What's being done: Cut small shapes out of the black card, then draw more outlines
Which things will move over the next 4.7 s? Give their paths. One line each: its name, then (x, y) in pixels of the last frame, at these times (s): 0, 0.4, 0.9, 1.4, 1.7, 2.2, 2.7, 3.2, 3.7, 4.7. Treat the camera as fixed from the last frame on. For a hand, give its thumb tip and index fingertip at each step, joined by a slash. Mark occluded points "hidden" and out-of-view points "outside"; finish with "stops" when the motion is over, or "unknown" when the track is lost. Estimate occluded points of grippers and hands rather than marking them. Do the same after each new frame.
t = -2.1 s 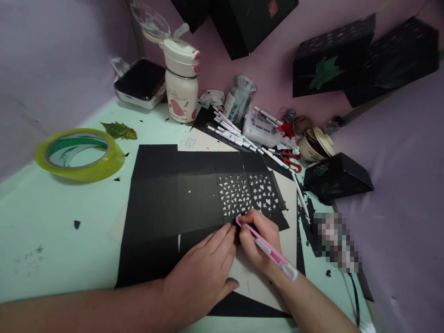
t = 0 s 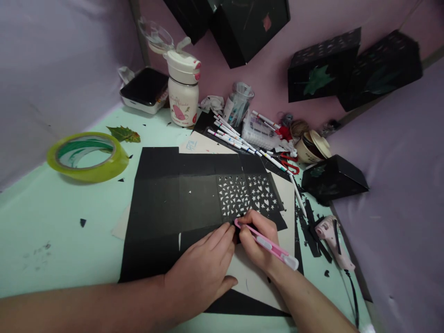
pink pen-style craft knife: (267, 244) (270, 226) (270, 230) (268, 228) (268, 227) (270, 225) (268, 227) (268, 225) (272, 226) (268, 234)
right hand: (245, 226)/(240, 230) (248, 215)/(248, 209) (247, 219)/(245, 222) (245, 220)/(243, 222) (245, 219)/(243, 222) (246, 218)/(247, 223) (245, 220)/(243, 223) (244, 220)/(245, 224) (249, 215)/(247, 219) (243, 223)/(243, 225)

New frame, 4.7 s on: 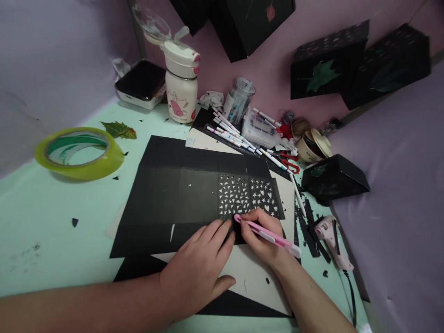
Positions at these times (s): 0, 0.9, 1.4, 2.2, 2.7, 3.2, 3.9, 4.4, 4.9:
pink pen-style craft knife: (268, 235) (268, 244) (262, 250) (260, 255) (263, 256) (270, 229) stops
right hand: (242, 223)/(242, 225) (243, 224)/(243, 229) (240, 224)/(241, 234) (240, 228)/(239, 235) (241, 229)/(242, 240) (246, 220)/(245, 217) (247, 223)/(245, 225) (248, 221)/(249, 227) (249, 222)/(250, 228)

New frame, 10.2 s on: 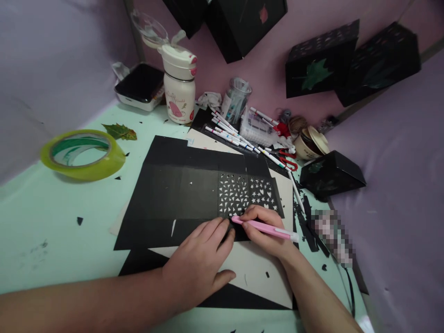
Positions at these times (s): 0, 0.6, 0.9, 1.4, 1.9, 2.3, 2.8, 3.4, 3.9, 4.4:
pink pen-style craft knife: (265, 228) (265, 226) (264, 228) (269, 227) (269, 224) (267, 225) (266, 225) (271, 222) (282, 227) (263, 234)
right hand: (244, 224)/(242, 226) (245, 221)/(244, 224) (244, 223)/(242, 224) (248, 218)/(247, 219) (248, 220)/(246, 218) (247, 220)/(245, 222) (245, 220)/(244, 223) (250, 215)/(249, 219) (253, 217)/(252, 217) (242, 219)/(241, 223)

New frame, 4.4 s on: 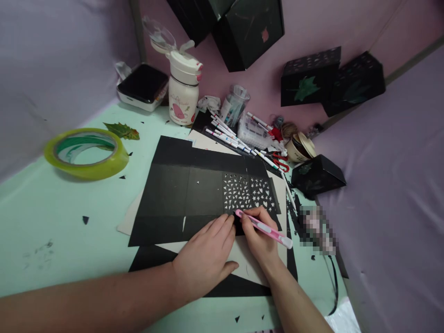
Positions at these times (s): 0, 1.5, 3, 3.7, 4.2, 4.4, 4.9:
pink pen-style craft knife: (264, 228) (278, 223) (265, 206) (267, 203) (269, 201) stops
black card with cut-out shapes: (205, 191) (206, 192) (206, 192) (208, 191) (216, 191) stops
left hand: (240, 264)/(237, 227) (239, 262)/(236, 229) (239, 262)/(236, 230) (237, 257)/(235, 230) (238, 211)/(245, 211) (240, 211)/(240, 215) (239, 209)/(238, 214)
right hand: (244, 214)/(243, 219) (254, 213)/(255, 209) (247, 210)/(243, 209) (250, 207)/(248, 206) (253, 202)/(251, 202) stops

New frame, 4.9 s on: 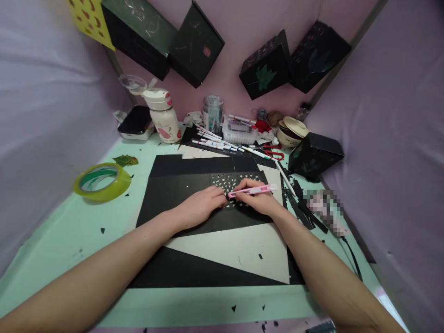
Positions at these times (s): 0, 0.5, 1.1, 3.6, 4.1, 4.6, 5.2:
pink pen-style craft knife: (253, 191) (254, 190) (234, 210) (253, 194) (259, 193) (258, 196) (255, 196)
black card with cut-out shapes: (202, 191) (203, 192) (203, 191) (188, 199) (188, 199) (188, 199) (191, 194)
left hand: (222, 204)/(225, 210) (223, 203)/(224, 208) (219, 211)/(224, 197) unknown
right hand: (236, 194)/(235, 194) (236, 190)/(230, 184) (226, 208)/(219, 199) (241, 187)/(241, 183) (241, 188)/(241, 184) (243, 186)/(239, 182) (235, 193)/(235, 188)

